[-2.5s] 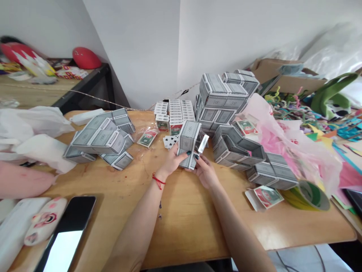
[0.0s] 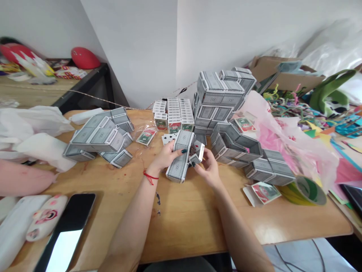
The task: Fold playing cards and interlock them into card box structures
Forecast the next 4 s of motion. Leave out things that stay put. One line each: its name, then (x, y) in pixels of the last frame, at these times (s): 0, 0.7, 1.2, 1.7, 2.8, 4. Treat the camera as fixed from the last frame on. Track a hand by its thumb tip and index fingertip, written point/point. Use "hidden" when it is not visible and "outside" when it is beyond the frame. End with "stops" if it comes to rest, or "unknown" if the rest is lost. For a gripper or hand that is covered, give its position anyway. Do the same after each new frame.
left hand: (186, 152)/(187, 144) (185, 152)/(187, 143) (186, 152)/(187, 144) (184, 152)/(186, 143) (185, 155)/(187, 154) (179, 138)/(184, 136)
right hand: (194, 165)/(198, 149) (194, 167)/(197, 151) (194, 167)/(198, 152) (194, 168)/(197, 152) (191, 167)/(196, 153) (194, 157)/(194, 150)

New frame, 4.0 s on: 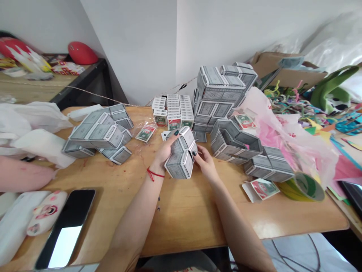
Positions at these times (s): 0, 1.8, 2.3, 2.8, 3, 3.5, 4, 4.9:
small L-shaped folded playing card box: (182, 155) (185, 161) (184, 162) (184, 156) (186, 150) (186, 150) (187, 148) (193, 153)
right hand: (194, 154)/(194, 147) (193, 156)/(190, 151) (195, 158)/(191, 149) (196, 156)/(194, 149) (201, 152)/(201, 148) (197, 158)/(209, 143) (199, 157)/(208, 140) (208, 151)/(209, 141)

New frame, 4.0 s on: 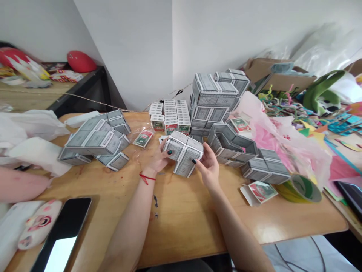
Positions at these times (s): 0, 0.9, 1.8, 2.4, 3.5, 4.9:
small L-shaped folded playing card box: (184, 153) (190, 157) (188, 159) (182, 165) stops
left hand: (171, 153)/(172, 141) (176, 164)/(175, 138) (176, 164)/(175, 138) (190, 152)/(190, 140) (190, 152)/(191, 143) (190, 153)/(193, 142)
right hand: (196, 161)/(205, 144) (205, 155)/(206, 145) (204, 155)/(201, 147) unknown

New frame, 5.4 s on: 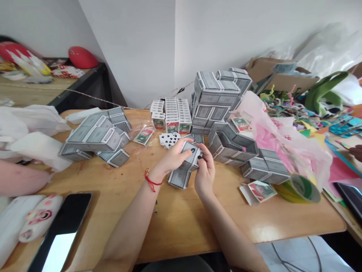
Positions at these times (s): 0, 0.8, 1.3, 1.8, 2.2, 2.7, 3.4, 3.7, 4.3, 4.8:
small L-shaped folded playing card box: (184, 164) (185, 164) (184, 164) (182, 158) (189, 144) (186, 147) (183, 150) stops
left hand: (191, 152)/(195, 143) (189, 147)/(192, 144) (189, 147)/(190, 145) (186, 142)/(185, 141) (191, 153)/(188, 164) (189, 153)/(184, 149) (188, 156)/(186, 149) (185, 156)/(185, 146) stops
right hand: (201, 160)/(200, 146) (201, 155)/(204, 143) (201, 152)/(196, 144) (212, 151)/(203, 153) (199, 150)/(188, 150) (191, 156)/(189, 152) (190, 159)/(187, 152) (190, 159)/(186, 153) stops

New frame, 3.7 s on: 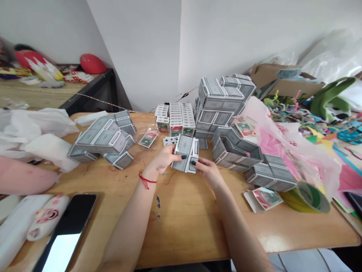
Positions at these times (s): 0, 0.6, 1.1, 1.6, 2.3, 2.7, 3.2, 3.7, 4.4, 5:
left hand: (189, 160)/(189, 150) (187, 159)/(188, 149) (187, 158)/(190, 148) (188, 157)/(190, 146) (190, 158)/(192, 146) (191, 157)/(188, 142) (191, 151)/(177, 140) (189, 149)/(179, 138) (195, 152)/(195, 137) (192, 152)/(195, 140)
right hand: (194, 163)/(190, 157) (194, 165)/(189, 160) (194, 164)/(189, 159) (195, 163)/(189, 158) (194, 159)/(189, 159) (193, 159)/(190, 160) (186, 164)/(188, 161) (186, 164)/(190, 161) (187, 164)/(191, 162) (196, 160)/(200, 150)

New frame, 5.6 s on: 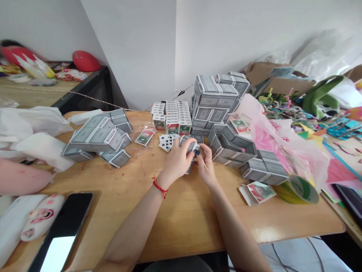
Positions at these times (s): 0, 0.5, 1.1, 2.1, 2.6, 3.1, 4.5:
small L-shaped folded playing card box: (189, 153) (190, 155) (189, 154) (180, 169) stops
left hand: (191, 153)/(196, 142) (190, 154)/(198, 141) (192, 156)/(198, 147) (189, 149)/(191, 151) (190, 151)/(191, 153) (192, 152)/(193, 154) (192, 156)/(198, 152)
right hand: (198, 155)/(199, 146) (200, 154)/(200, 145) (207, 153)/(202, 149) (196, 158)/(190, 148) (196, 158)/(191, 145) (197, 157)/(188, 148) (191, 162)/(185, 152)

